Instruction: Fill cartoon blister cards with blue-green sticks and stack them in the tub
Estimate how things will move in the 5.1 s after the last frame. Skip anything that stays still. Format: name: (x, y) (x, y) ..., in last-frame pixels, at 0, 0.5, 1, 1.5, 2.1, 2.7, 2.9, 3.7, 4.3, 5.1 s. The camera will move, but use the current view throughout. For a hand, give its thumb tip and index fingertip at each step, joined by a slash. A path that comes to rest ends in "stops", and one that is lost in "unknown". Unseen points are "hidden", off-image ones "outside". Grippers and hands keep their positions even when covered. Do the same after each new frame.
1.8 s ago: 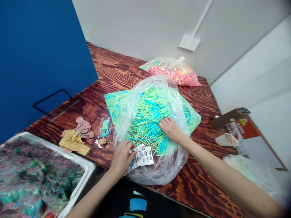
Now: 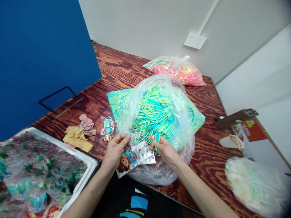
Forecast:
cartoon-printed clear pouch: (128, 153) (131, 155) (129, 154) (130, 150) (129, 149) (130, 151) (129, 150) (137, 155) (140, 151) (139, 151)
bunch of blue-green sticks: (156, 141) (152, 149) (151, 150) (152, 150) (152, 149) (152, 148) (155, 145) (157, 127) (144, 140) (141, 145)
left hand: (130, 138)/(128, 141) (132, 140)/(131, 144) (129, 138)/(131, 143) (132, 134)/(133, 137) (132, 134)/(133, 138) (132, 136)/(133, 140) (131, 136)/(132, 140) (141, 142)/(142, 146) (141, 141)/(143, 142) (142, 141)/(144, 142)
right hand: (154, 140)/(152, 138) (148, 149)/(144, 150) (147, 150)/(144, 149) (148, 149)/(144, 150) (147, 149)/(144, 150) (148, 148)/(144, 149) (152, 145)/(148, 143) (157, 124)/(156, 123) (150, 133)/(146, 127) (151, 133)/(152, 125)

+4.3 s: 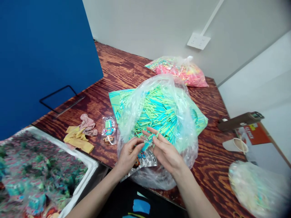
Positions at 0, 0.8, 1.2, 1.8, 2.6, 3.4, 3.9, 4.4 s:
cartoon-printed clear pouch: (142, 154) (141, 154) (140, 156) (118, 140) (110, 124) (106, 133) stops
cartoon-printed clear pouch: hidden hidden hidden (135, 161) (135, 161) (142, 156) (139, 156) (131, 150)
bunch of blue-green sticks: (148, 143) (145, 148) (143, 150) (119, 134) (111, 121) (106, 126) stops
bunch of blue-green sticks: hidden hidden hidden hidden hidden (164, 139) (158, 151) (158, 155)
left hand: (143, 143)/(146, 144) (144, 144)/(146, 144) (143, 145)/(144, 143) (118, 129)/(116, 125) (115, 125)/(114, 119) (142, 150)/(141, 148) (137, 142)/(139, 145) (132, 136)/(128, 136)
right hand: (154, 135)/(149, 129) (154, 136)/(156, 127) (148, 144)/(148, 134) (159, 148)/(154, 143) (168, 129)/(165, 128) (163, 139)/(161, 139) (154, 152)/(151, 147) (154, 154)/(150, 155)

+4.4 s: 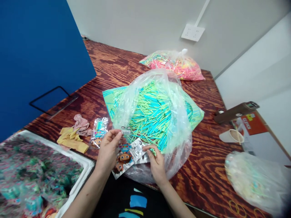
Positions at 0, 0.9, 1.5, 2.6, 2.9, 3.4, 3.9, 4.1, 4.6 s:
cartoon-printed clear pouch: (124, 147) (133, 150) (132, 149) (135, 156) (138, 159) (138, 158) (138, 157) (137, 157) (112, 141)
bunch of blue-green sticks: (152, 151) (152, 151) (152, 151) (165, 140) (157, 131) (150, 140) (142, 151) (140, 151) (112, 135)
left hand: (124, 133)/(121, 134) (135, 135)/(133, 138) (134, 135)/(131, 137) (137, 143)/(138, 149) (144, 145)/(142, 154) (143, 147)/(146, 144) (141, 146)/(144, 143) (139, 145)/(141, 142) (110, 129)/(110, 129)
right hand: (149, 150)/(145, 151) (148, 150)/(144, 151) (148, 149)/(145, 151) (164, 135)/(161, 136) (159, 124)/(155, 128) (150, 138)/(148, 129) (147, 143)/(142, 143) (146, 144)/(140, 143) (161, 127)/(158, 128)

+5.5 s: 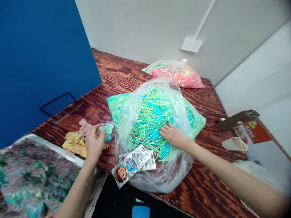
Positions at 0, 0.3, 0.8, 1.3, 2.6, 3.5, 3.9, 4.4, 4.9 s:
cartoon-printed clear pouch: (130, 166) (130, 166) (130, 166) (130, 166) (137, 161) (130, 162) (127, 159) (136, 165) (138, 165)
bunch of blue-green sticks: hidden hidden (169, 127) hidden (170, 128) (160, 152) (158, 153) (164, 134) (154, 144)
left hand: (104, 130)/(102, 126) (111, 130)/(110, 126) (139, 142)/(141, 137) (157, 172)/(162, 153) (135, 148)/(136, 150) (130, 145)/(131, 142) (128, 145)/(130, 146) (140, 150)/(141, 153) (140, 150)/(142, 152)
right hand: (163, 134)/(163, 135) (167, 127)/(164, 129) (165, 129)/(164, 131) (150, 159)/(147, 152) (171, 129)/(165, 127) (154, 151)/(151, 150) (152, 153)/(149, 152) (161, 134)/(161, 134) (156, 138)/(156, 140)

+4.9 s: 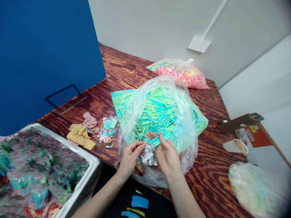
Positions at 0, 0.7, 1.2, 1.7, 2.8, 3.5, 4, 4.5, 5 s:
cartoon-printed clear pouch: (141, 159) (148, 157) (149, 159) hidden (111, 131) stops
cartoon-printed clear pouch: hidden hidden hidden (132, 160) (145, 152) (148, 154) (151, 152) stops
bunch of blue-green sticks: (159, 140) (151, 150) (153, 153) hidden (111, 124) stops
bunch of blue-green sticks: hidden hidden hidden hidden (179, 126) (162, 149) (172, 137) (171, 133) (169, 147)
left hand: (144, 145)/(145, 147) (149, 147)/(150, 144) (152, 150)/(152, 145) unknown
right hand: (161, 134)/(160, 135) (159, 142)/(155, 138) (153, 148)/(148, 148) (170, 132)/(167, 133) (178, 126)/(177, 128) (161, 150)/(158, 146) (172, 140)/(167, 139) (172, 138)/(168, 139) (167, 145)/(165, 143)

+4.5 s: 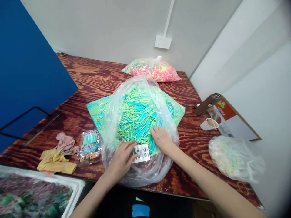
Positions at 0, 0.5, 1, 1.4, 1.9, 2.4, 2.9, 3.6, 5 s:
cartoon-printed clear pouch: (137, 154) (137, 154) (135, 157) (133, 153) (130, 152) (129, 154) (131, 156) (134, 163) (137, 165)
bunch of blue-green sticks: (153, 129) (151, 143) (148, 150) (148, 152) (148, 150) (148, 150) (147, 151) (147, 138) (140, 157)
left hand: (135, 152)/(137, 143) (135, 148)/(135, 151) (136, 146)/(135, 148) (133, 141)/(133, 145) (128, 143)/(128, 145) (130, 142)/(132, 146) (131, 146)/(133, 149) (138, 150)/(140, 151) (139, 153)/(139, 150)
right hand: (154, 133)/(152, 135) (148, 143)/(147, 141) (144, 150)/(141, 153) (144, 152)/(140, 153) (144, 151)/(141, 152) (144, 151)/(141, 152) (143, 152)/(141, 154) (145, 137)/(144, 142) (143, 152)/(137, 150)

